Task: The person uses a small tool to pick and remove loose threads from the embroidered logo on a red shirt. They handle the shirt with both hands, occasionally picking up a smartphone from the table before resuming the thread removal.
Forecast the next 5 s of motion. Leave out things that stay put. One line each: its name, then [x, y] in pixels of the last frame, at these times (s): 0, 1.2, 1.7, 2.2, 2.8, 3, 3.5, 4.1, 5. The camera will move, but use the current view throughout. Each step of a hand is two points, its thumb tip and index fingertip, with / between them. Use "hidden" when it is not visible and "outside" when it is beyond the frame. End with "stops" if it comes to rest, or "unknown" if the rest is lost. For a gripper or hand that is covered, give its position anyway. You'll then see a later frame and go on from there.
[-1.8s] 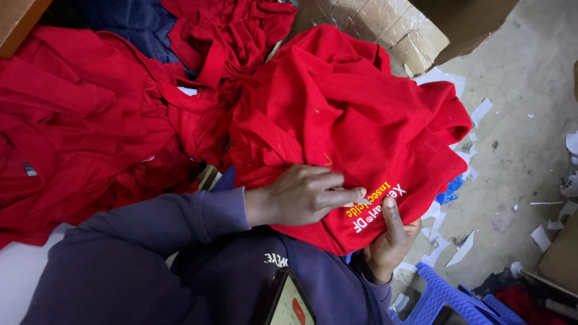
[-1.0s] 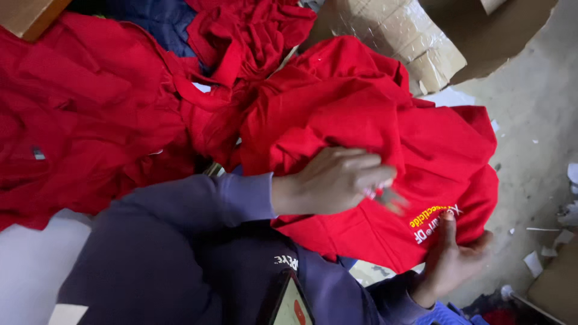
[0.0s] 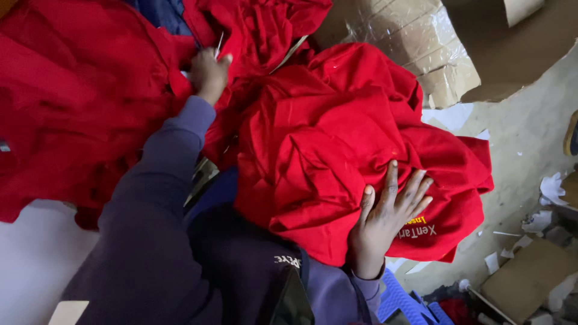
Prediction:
small thread snips: [218, 49] [438, 267] [418, 224] [479, 241] [417, 226] [403, 247] [383, 234] stops
red embroidered polo shirt: [357, 153] [352, 257] [352, 257] [352, 257] hidden hidden hidden hidden hidden
red embroidered polo shirt: [262, 32] [491, 179] [496, 201] [433, 176] [377, 154] stops
left hand: [228, 56]/[218, 59] [497, 261]/[551, 239] [448, 205]/[483, 191] [485, 221]/[483, 199] [405, 236]/[417, 220] [387, 242]/[420, 233] [369, 235]/[403, 232] [372, 233]/[401, 230] [375, 233]/[395, 236]
right hand: [369, 188]/[395, 165] [502, 249]/[495, 239] [545, 288]/[537, 227] [428, 272]/[469, 307] [372, 256]/[404, 242] [383, 255]/[406, 239] [410, 243]/[413, 228] [416, 238]/[413, 221] [415, 238]/[408, 222]

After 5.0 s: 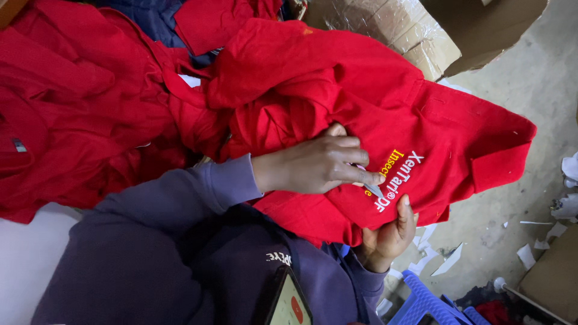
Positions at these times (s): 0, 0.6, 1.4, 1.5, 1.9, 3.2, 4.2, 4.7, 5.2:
small thread snips: [370, 185] [373, 184] [368, 199] [367, 199] [369, 194] [374, 194] [377, 185] [375, 185] [379, 182]
left hand: [360, 183]/[380, 182] [363, 180]/[382, 180] [358, 207]/[378, 186] [359, 205]/[377, 186] [359, 204]/[377, 185] [361, 201]/[380, 188] [366, 181]/[390, 176] [362, 182]/[387, 178] [369, 176]/[385, 179]
right hand: [414, 204]/[406, 190] [410, 207]/[406, 192] [415, 206]/[408, 185] [417, 209]/[411, 189] [418, 208]/[410, 192] [413, 208]/[408, 189] [399, 213]/[410, 185] stops

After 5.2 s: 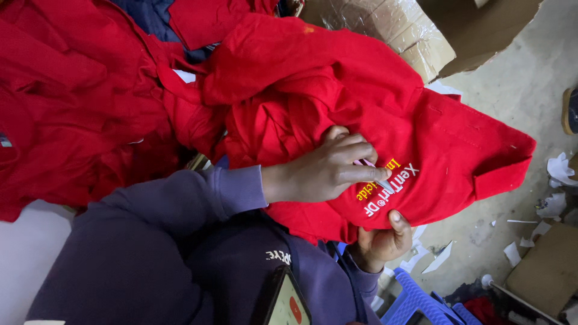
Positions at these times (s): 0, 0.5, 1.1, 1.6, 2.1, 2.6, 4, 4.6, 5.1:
small thread snips: [377, 179] [381, 179] [378, 178] [373, 185] [369, 191] [379, 188] stops
left hand: [367, 173]/[384, 176] [365, 170]/[390, 176] [363, 171]/[387, 176] [362, 184]/[382, 179] [355, 186]/[378, 182] [364, 188]/[387, 177] [361, 195]/[384, 178] stops
right hand: [394, 213]/[406, 186] [396, 214]/[413, 185] [398, 213]/[410, 185] [398, 211]/[406, 181] [400, 215]/[402, 185] [377, 213]/[392, 211] [389, 211]/[401, 189] [390, 211]/[402, 186] [395, 209]/[393, 190]

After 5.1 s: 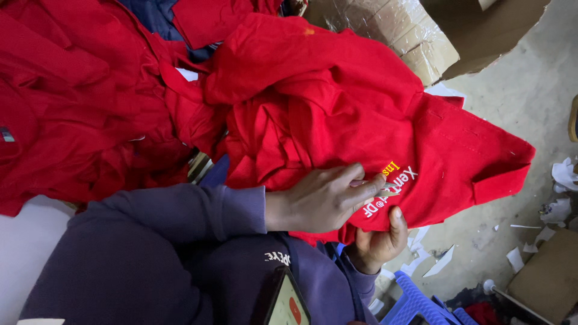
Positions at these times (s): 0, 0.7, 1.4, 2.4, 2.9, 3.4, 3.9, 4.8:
red embroidered polo shirt: [361, 124] [360, 123] [347, 127] [355, 126] stops
left hand: [359, 199]/[383, 182] [365, 198]/[386, 182] [369, 198]/[386, 181] [368, 199]/[387, 182] [362, 198]/[381, 188] [357, 194]/[379, 193] stops
right hand: [396, 211]/[394, 191] [394, 210]/[397, 191] [381, 210]/[390, 195] [387, 203]/[388, 184] [390, 202]/[385, 183] [388, 203]/[385, 183] [388, 208]/[385, 184] [386, 214]/[385, 190]

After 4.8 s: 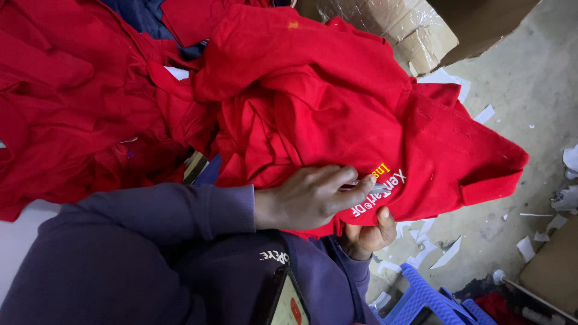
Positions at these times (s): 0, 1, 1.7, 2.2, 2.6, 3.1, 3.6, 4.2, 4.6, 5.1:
small thread snips: [370, 188] [374, 183] [373, 183] [374, 182] [374, 182] [376, 183] [374, 183] [376, 187] [375, 183] [377, 170]
left hand: [343, 194]/[369, 189] [362, 190]/[378, 175] [362, 191]/[378, 175] [362, 190]/[379, 173] [363, 191]/[379, 173] [360, 187]/[379, 179] [361, 188]/[378, 175] [363, 191]/[379, 179] [355, 185]/[375, 176] [365, 181]/[381, 160]
right hand: [383, 209]/[382, 184] [383, 215]/[391, 184] [383, 217]/[391, 184] [385, 218]/[391, 185] [385, 219]/[389, 183] [386, 218]/[389, 182] [387, 220]/[387, 185] [378, 214]/[383, 178] [370, 205]/[379, 171] [361, 200]/[378, 170]

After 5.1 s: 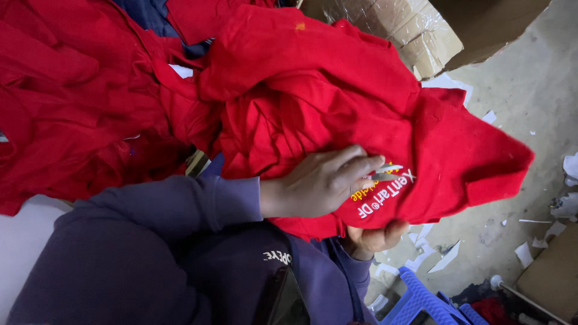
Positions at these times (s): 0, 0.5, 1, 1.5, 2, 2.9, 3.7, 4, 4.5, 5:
small thread snips: [381, 172] [360, 194] [351, 192] [350, 190] [351, 195] [352, 191] [357, 194] [357, 194] [357, 195] [362, 193]
left hand: [368, 183]/[385, 163] [359, 199]/[378, 183] [349, 199]/[367, 185] [347, 198]/[362, 182] [351, 201]/[364, 185] [346, 194]/[361, 185] [351, 199]/[366, 183] [353, 198]/[365, 184] [353, 199]/[367, 185] [341, 193]/[366, 185]
right hand: [364, 202]/[381, 172] [392, 204]/[398, 185] [396, 204]/[406, 187] [397, 205]/[408, 185] [397, 205]/[398, 186] [392, 205]/[399, 186] [390, 206]/[416, 186] [389, 205]/[417, 184] [387, 207]/[414, 189] [382, 207]/[403, 186]

